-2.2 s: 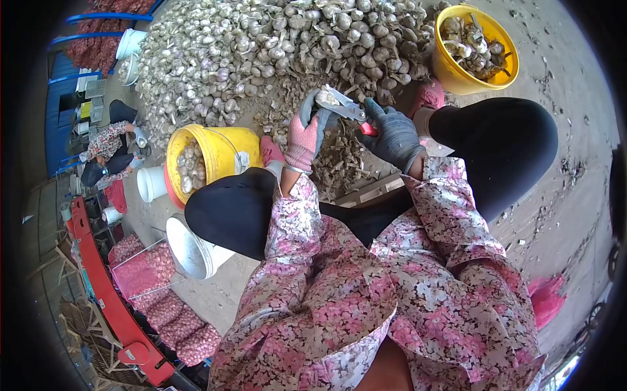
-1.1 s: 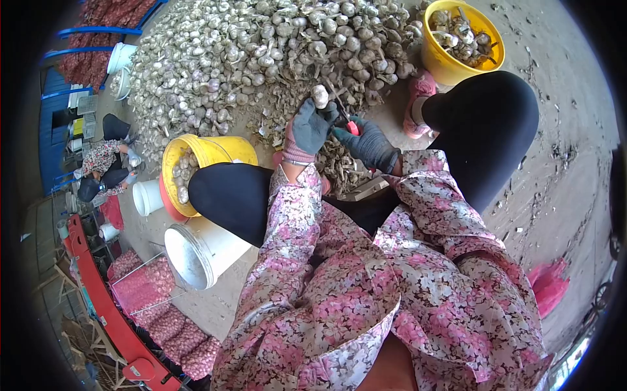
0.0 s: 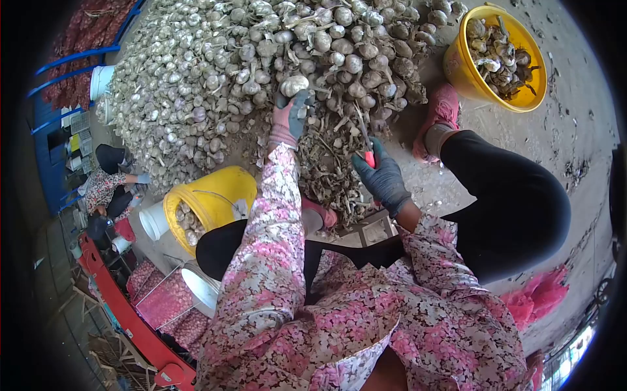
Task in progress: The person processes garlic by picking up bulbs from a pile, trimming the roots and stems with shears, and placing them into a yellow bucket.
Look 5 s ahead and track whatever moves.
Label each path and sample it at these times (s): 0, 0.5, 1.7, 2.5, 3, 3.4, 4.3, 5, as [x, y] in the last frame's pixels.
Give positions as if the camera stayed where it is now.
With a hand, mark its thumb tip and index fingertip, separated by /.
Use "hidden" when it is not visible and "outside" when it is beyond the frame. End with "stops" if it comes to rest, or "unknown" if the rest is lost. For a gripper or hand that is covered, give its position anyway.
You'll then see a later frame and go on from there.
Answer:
red-handled shears: [366, 144] [345, 190] [355, 195] [355, 200] [364, 177] [340, 197] [329, 209] [350, 176]
garlic bulb: [294, 86] [303, 170] [317, 186] [319, 186] [298, 184] [290, 184] [304, 196] hidden
left hand: [304, 94]/[301, 87] [313, 186]/[299, 157] [331, 200]/[319, 173] [327, 200]/[318, 176] [300, 195]/[303, 184] [286, 194]/[295, 188] [302, 208]/[297, 191] [200, 204]/[187, 215]
right hand: [354, 160]/[371, 142] [349, 207]/[356, 177] [358, 208]/[362, 194] [361, 210]/[363, 198] [357, 195]/[361, 189] [338, 215]/[346, 194] [322, 227]/[331, 217] [334, 186]/[336, 193]

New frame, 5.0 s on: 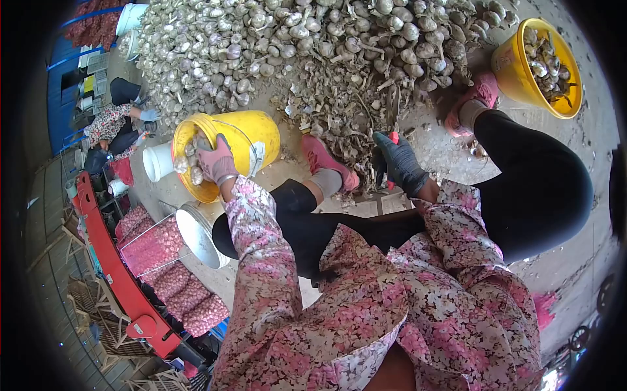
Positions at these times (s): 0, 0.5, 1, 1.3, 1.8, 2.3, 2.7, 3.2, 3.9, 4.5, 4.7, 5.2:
red-handled shears: [395, 129] [391, 126] [399, 121] [399, 115] [401, 125] [381, 138] [384, 142] [400, 128] [405, 108] [381, 142] [384, 148] [396, 131]
yellow bucket of trimmed garlic: [224, 152] [236, 141] [239, 134] stops
garlic bulb: hidden hidden [350, 44] [361, 50] [339, 103] [355, 112] [352, 127] hidden hidden hidden hidden hidden
garlic bulb: hidden hidden hidden hidden hidden hidden hidden hidden [350, 87] [351, 124] [358, 133] [313, 122]
left hand: [219, 134]/[200, 146] [242, 159]/[237, 162] [350, 47]/[346, 33] [373, 56]/[363, 49] [339, 106]/[337, 96] [343, 118]/[359, 108] [343, 131]/[354, 121] [279, 105]/[291, 92] [356, 89]/[347, 82] [366, 138]/[349, 113] [373, 147]/[359, 124] [328, 133]/[316, 108]
right hand: [376, 135]/[375, 144] [372, 134]/[372, 143] [382, 125]/[380, 131] [386, 122]/[396, 124] [380, 140]/[383, 139] [375, 156]/[388, 129] [382, 153]/[388, 149] [389, 122]/[377, 133] [392, 112]/[386, 112] [381, 162]/[393, 126] [386, 164]/[395, 136] [388, 147]/[390, 150]

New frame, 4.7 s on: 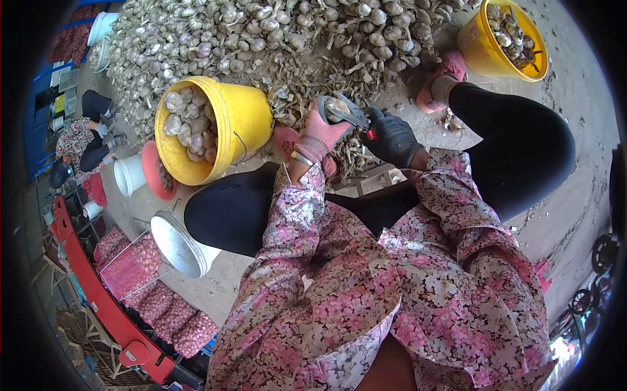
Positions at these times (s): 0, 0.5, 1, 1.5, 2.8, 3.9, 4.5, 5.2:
red-handled shears: [362, 122] [371, 107] [374, 95] [362, 98] [354, 114] [354, 123] [362, 119] [362, 97]
garlic bulb: [335, 109] [290, 97] hidden hidden hidden hidden hidden hidden
garlic bulb: hidden hidden hidden [309, 59] [330, 102] [324, 112] [336, 119] hidden
left hand: [351, 122]/[335, 100] [306, 106]/[292, 83] [293, 49]/[285, 41] [319, 64]/[303, 56] [345, 116]/[330, 94] [337, 125]/[319, 103] [346, 132]/[337, 110] [271, 23]/[272, 30]
right hand: [366, 138]/[371, 110] [365, 123]/[367, 127] [359, 97]/[354, 110] [353, 107]/[365, 107] [361, 132]/[369, 98] [358, 138]/[365, 116] [364, 124]/[372, 127] [350, 108]/[353, 114]

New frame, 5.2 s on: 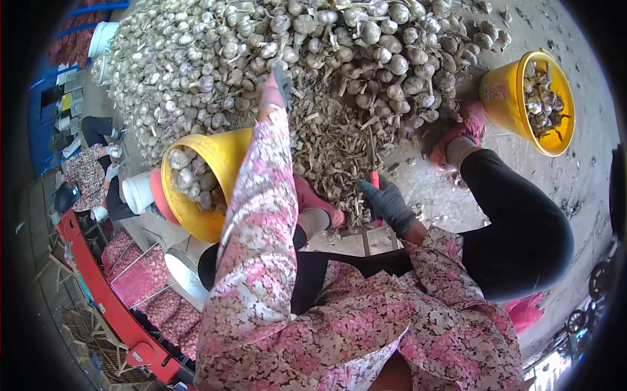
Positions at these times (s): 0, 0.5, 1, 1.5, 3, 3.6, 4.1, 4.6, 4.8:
red-handled shears: [374, 168] [375, 157] [382, 186] [363, 193] [416, 154] [379, 185] [383, 203] [390, 201] [408, 188]
garlic bulb: [277, 66] [338, 120] [325, 162] [331, 176] hidden hidden hidden hidden hidden
garlic bulb: hidden hidden hidden hidden [374, 61] [349, 166] [323, 164] [312, 197] hidden
left hand: [278, 65]/[280, 71] [346, 125]/[332, 112] [311, 161]/[324, 155] [351, 188]/[331, 165] [384, 65]/[377, 70] [356, 179]/[348, 157] [320, 163]/[328, 155] [303, 198]/[312, 194] [222, 215]/[229, 187]
right hand: [361, 183]/[363, 184] [368, 176]/[379, 164] [366, 205]/[368, 200] [367, 213]/[381, 184] [398, 160]/[396, 163] [388, 199]/[394, 181] [370, 220]/[379, 207] [370, 209]/[367, 217] [386, 191]/[381, 200]

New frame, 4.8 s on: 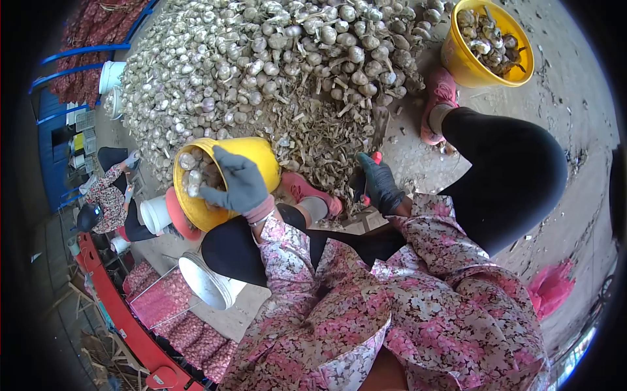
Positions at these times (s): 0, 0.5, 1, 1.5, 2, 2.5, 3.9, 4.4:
red-handled shears: [378, 149] [384, 129] [365, 140] [362, 163] [350, 169] [378, 151] [361, 165] [385, 147]
garlic bulb: hidden [352, 56] [337, 122] [333, 155] [305, 147] hidden hidden hidden
left hand: [212, 175]/[218, 153] [360, 60]/[343, 50] [347, 135]/[334, 111] [345, 167]/[338, 149] [297, 153]/[306, 140] [281, 126]/[277, 117] [349, 174]/[344, 154] [324, 110]/[320, 105]
right hand: [358, 155]/[357, 165] [367, 136]/[371, 138] [368, 160]/[381, 129] [368, 173]/[372, 169] [340, 184]/[347, 179] [361, 155]/[359, 166] [361, 170]/[365, 166] [368, 149]/[363, 158]

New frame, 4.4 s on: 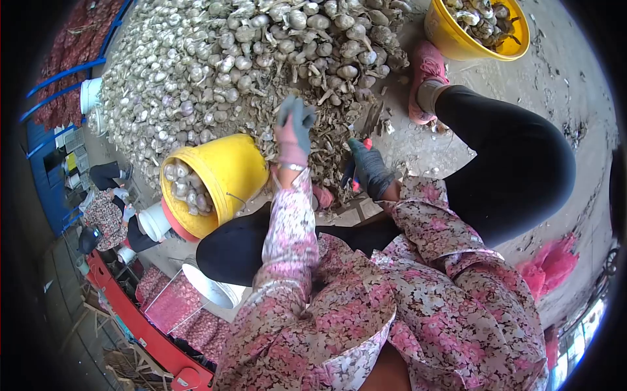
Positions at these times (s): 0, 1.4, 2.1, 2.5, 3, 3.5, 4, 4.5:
red-handled shears: [369, 135] [331, 158] [345, 160] [352, 154] [363, 141] [378, 125] [344, 131] [340, 160]
garlic bulb: hidden [280, 147] [312, 151] [327, 169] hidden hidden hidden hidden
garlic bulb: hidden hidden hidden hidden hidden hidden [312, 118] [311, 154]
left hand: [298, 104]/[294, 97] [297, 153]/[268, 138] [328, 157]/[312, 142] [330, 179]/[323, 157] [227, 164]/[233, 151] [350, 83]/[320, 86] [323, 134]/[305, 107] [331, 163]/[310, 143]
right hand: [351, 139]/[348, 148] [333, 173]/[337, 143] [355, 171]/[357, 162] [351, 155]/[357, 155] [348, 153]/[352, 163] [360, 132]/[360, 141] [352, 146]/[361, 122] [349, 173]/[354, 158]

